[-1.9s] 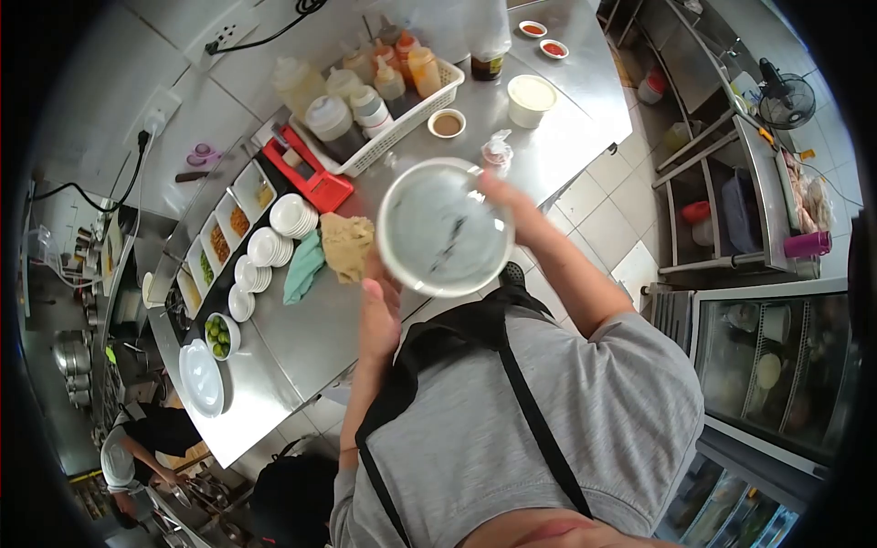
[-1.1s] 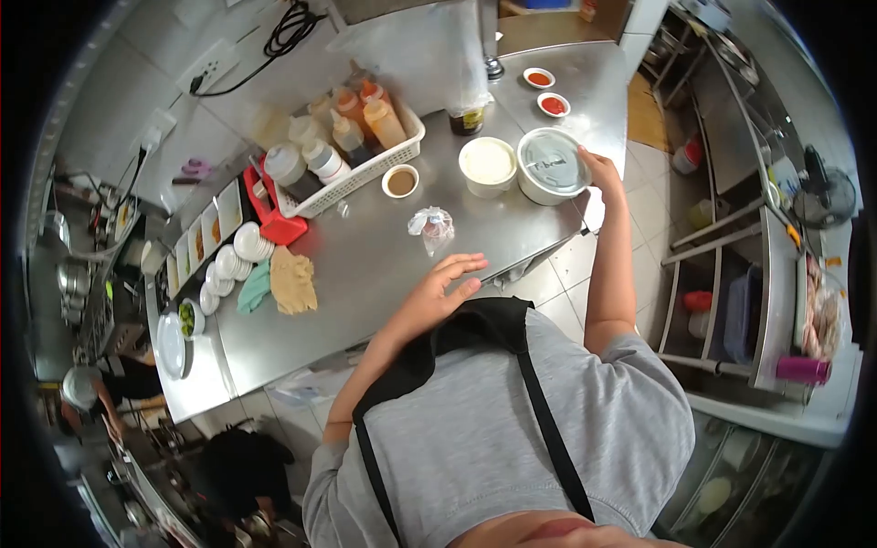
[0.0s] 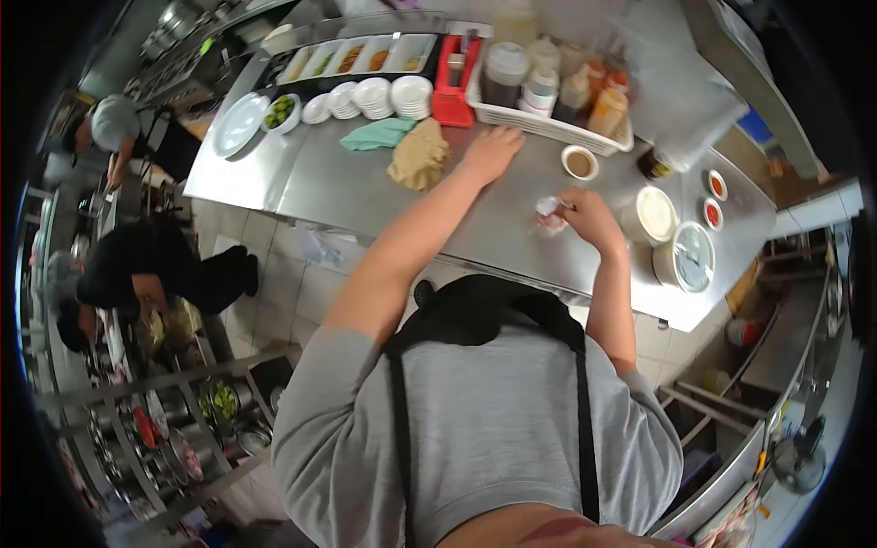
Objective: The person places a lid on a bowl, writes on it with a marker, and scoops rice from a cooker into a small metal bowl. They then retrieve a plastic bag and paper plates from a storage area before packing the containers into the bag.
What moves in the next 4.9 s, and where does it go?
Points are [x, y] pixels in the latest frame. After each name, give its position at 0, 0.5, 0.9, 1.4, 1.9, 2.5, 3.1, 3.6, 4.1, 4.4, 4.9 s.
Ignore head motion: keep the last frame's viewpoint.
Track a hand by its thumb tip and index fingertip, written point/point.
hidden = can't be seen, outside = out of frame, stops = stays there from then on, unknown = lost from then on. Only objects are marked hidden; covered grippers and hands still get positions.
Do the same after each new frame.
white paper bowl with clear lid: [687, 258] [687, 258] [687, 258] [687, 258] [679, 268] [558, 250] [445, 198] [449, 198] [444, 176] [454, 179] [462, 192]
small knotted plastic sauce bag: [551, 215] [544, 199] stops
strip of clear tape: hidden hidden hidden hidden hidden [557, 266] [557, 266] [431, 170] [427, 153] [454, 185] [463, 210]
left hand: [511, 145]/[519, 131] [436, 146]/[437, 165] [419, 191]/[422, 212] [340, 291]/[334, 288] [595, 274]/[601, 269] [534, 298]/[513, 250] [413, 217]/[414, 221] [419, 140]/[411, 148] [408, 132]/[411, 117] [419, 174]/[427, 164] [417, 179]/[417, 188]
right hand: [561, 212]/[553, 204] [559, 182]/[562, 158] [479, 217]/[479, 206] [674, 192]/[679, 177] [709, 264]/[709, 261] [602, 222]/[599, 216] [467, 164]/[462, 158] [467, 154]/[451, 143] [448, 165]/[448, 161] [460, 162]/[460, 164] [468, 179]/[467, 177]

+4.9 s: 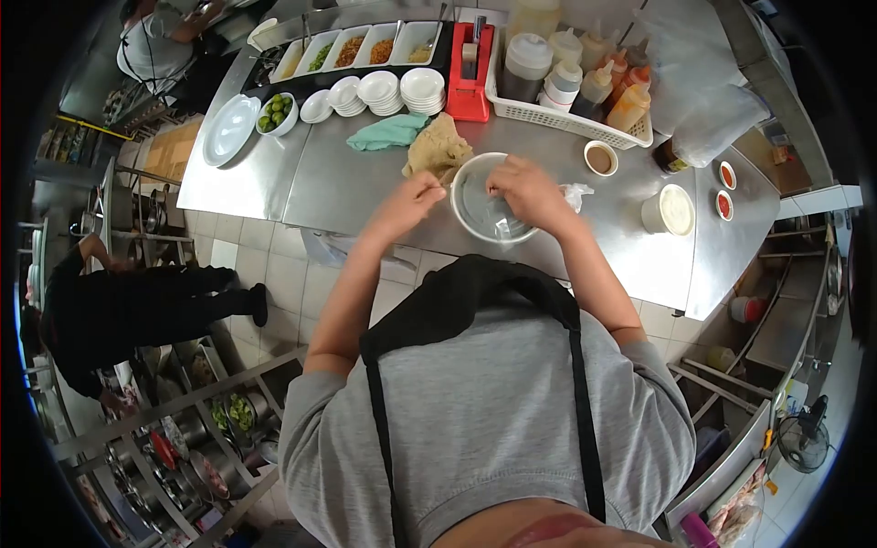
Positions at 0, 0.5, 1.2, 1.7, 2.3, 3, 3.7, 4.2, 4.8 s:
white paper bowl with clear lid: [495, 200] [469, 205] [488, 185] [498, 164] stops
strip of clear tape: [503, 225] [517, 167] [618, 145] [625, 176] [634, 232] hidden hidden hidden hidden
left hand: [442, 185]/[441, 194] [450, 169]/[426, 148] [442, 154]/[439, 155] [489, 137]/[479, 121] [596, 205]/[607, 215] [640, 207]/[641, 202] [709, 306]/[717, 284] [765, 379]/[773, 363] [766, 362]/[764, 370]
right hand: [500, 186]/[499, 184] [508, 160]/[504, 162] [660, 139]/[653, 137] [741, 227]/[737, 232] [638, 228]/[636, 227] [637, 265]/[662, 223] [756, 344]/[783, 284] [763, 413]/[792, 374] [776, 375]/[787, 367]

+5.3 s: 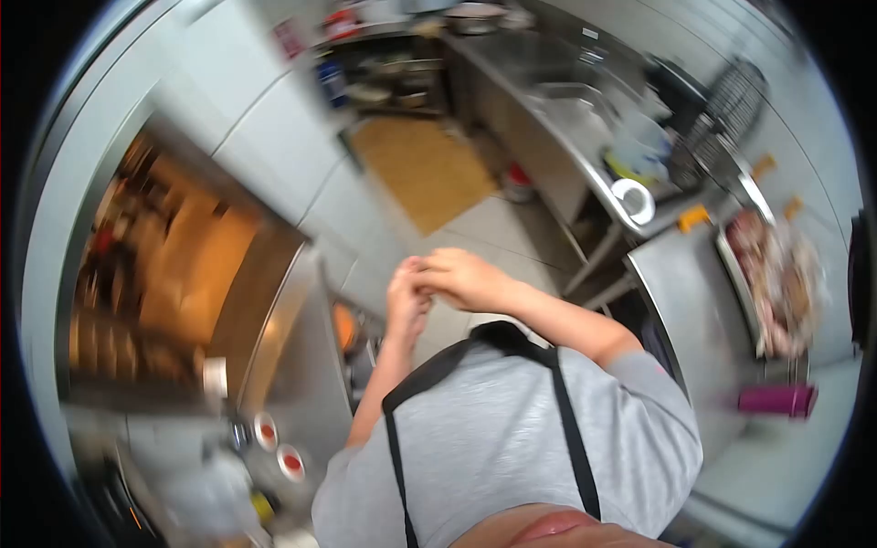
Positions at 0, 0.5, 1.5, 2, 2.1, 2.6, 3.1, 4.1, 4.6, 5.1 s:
left hand: [410, 266]/[421, 256] [457, 88]/[486, 96] [390, 87]/[395, 91] [372, 49]/[374, 51] [371, 47]/[368, 47] [336, 34]/[336, 32] [331, 27]/[331, 27] [324, 17]/[323, 21] [327, 12]/[321, 10] [325, 10]/[321, 13]
right hand: [435, 289]/[417, 279] [529, 59]/[517, 46] outside outside outside [360, 15]/[360, 16] [333, 1]/[333, 2] [327, 14]/[329, 14] [328, 10]/[331, 9] [329, 8]/[330, 7]

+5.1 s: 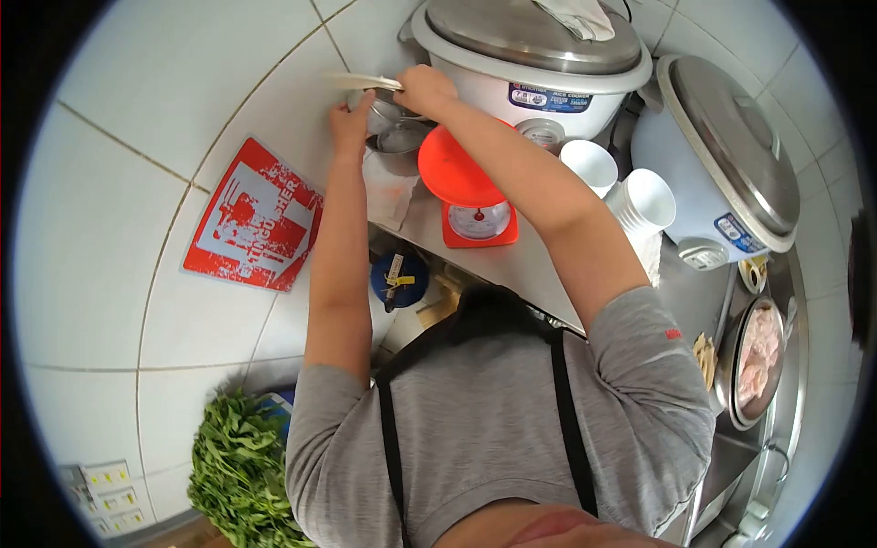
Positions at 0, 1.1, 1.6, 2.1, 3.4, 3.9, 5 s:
white rice paddle: [364, 82] outside outside hidden hidden outside [477, 36]
small metal bowl: [380, 112] [372, 115] [374, 114] [379, 107] [389, 81] outside outside
steel rice cooker lid: [532, 33] [530, 25] [534, 20] [686, 33] [752, 126] stops
white cloth: [578, 16] outside outside hidden [770, 111] stops
left hand: [378, 92]/[360, 95] [362, 134]/[347, 115] [364, 133]/[348, 116] [364, 119]/[347, 108] [366, 96]/[369, 88] [366, 1]/outside [398, 2]/[362, 10]
right hand: [399, 95]/[404, 86] outside outside [722, 10]/[727, 10] outside outside [509, 31]/[495, 30]

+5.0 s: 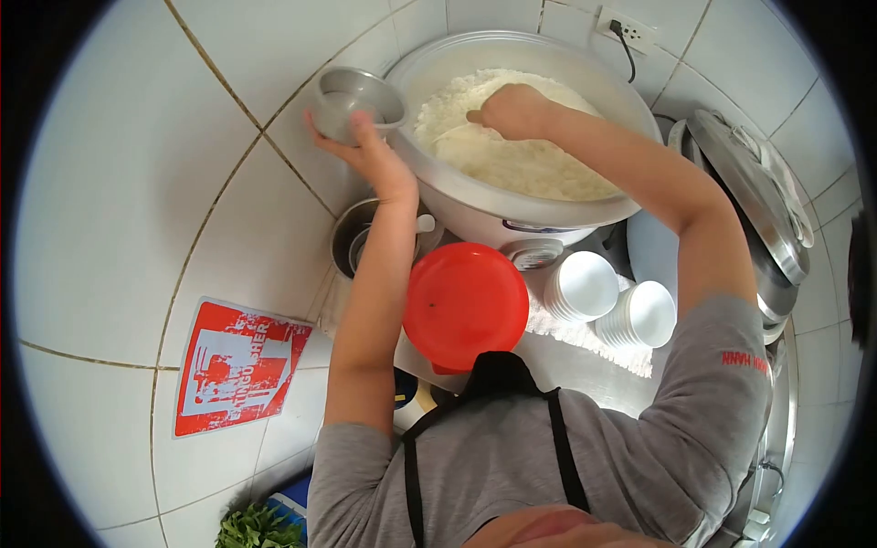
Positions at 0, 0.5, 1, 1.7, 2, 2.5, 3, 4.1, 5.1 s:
white rice paddle: [459, 123] [619, 14] [625, 95] [605, 255] [624, 238] [504, 78] [479, 159] [511, 49] [482, 148]
small metal bowl: [356, 105] [294, 220] [314, 241] [321, 254] [317, 254] [342, 240] [332, 232] [485, 69] [412, 88]
black power plug with cord: [617, 29] [620, 30] [725, 79] [601, 240] stops
left hand: [354, 110]/[308, 112] [248, 235]/[277, 201] [261, 262]/[303, 217] [263, 277]/[311, 222] [255, 273]/[308, 224] [287, 248]/[331, 218] [275, 251]/[327, 204] [445, 26]/[479, 42] [355, 62]/[405, 59]
right hand: [500, 119]/[481, 116] [628, 37]/[628, 41] [698, 46]/[704, 58] [647, 239]/[648, 235] [672, 233]/[667, 219] [536, 86]/[528, 82] [510, 160]/[517, 161] [555, 81]/[558, 77] [519, 143]/[509, 137]

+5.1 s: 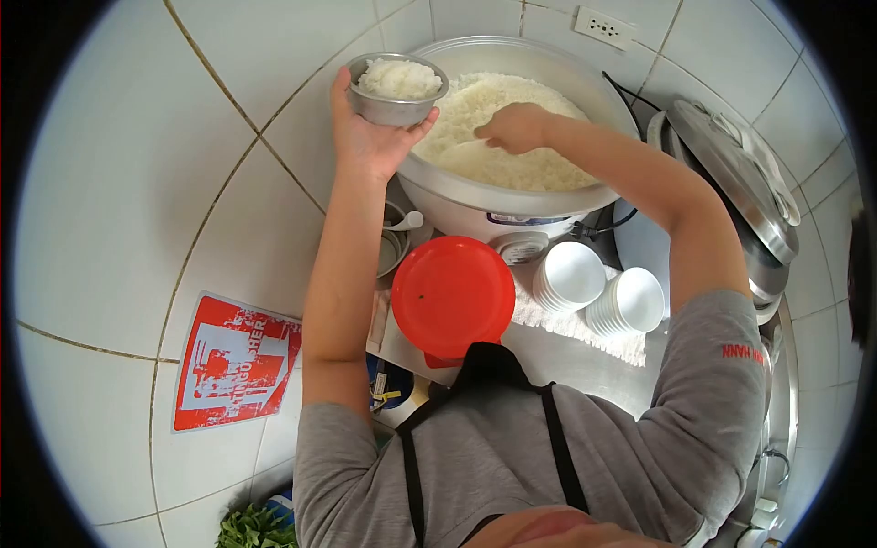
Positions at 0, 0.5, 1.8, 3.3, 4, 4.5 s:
white rice paddle: [466, 147] [479, 169] hidden [544, 45] [485, 51] [531, 69]
small metal bowl: [396, 90] [387, 91] [422, 93] [442, 65] [465, 67] [466, 46]
left hand: [343, 68]/[389, 64] [330, 64]/[380, 62] [376, 56]/[424, 66] [391, 38]/[440, 38] [417, 28]/[463, 35] [423, 17]/[445, 3]
right hand: [500, 140]/[492, 134] [506, 173]/[515, 171] [525, 118]/[520, 114] [611, 91]/[588, 49] [543, 56]/[546, 85] [534, 84]/[544, 115]

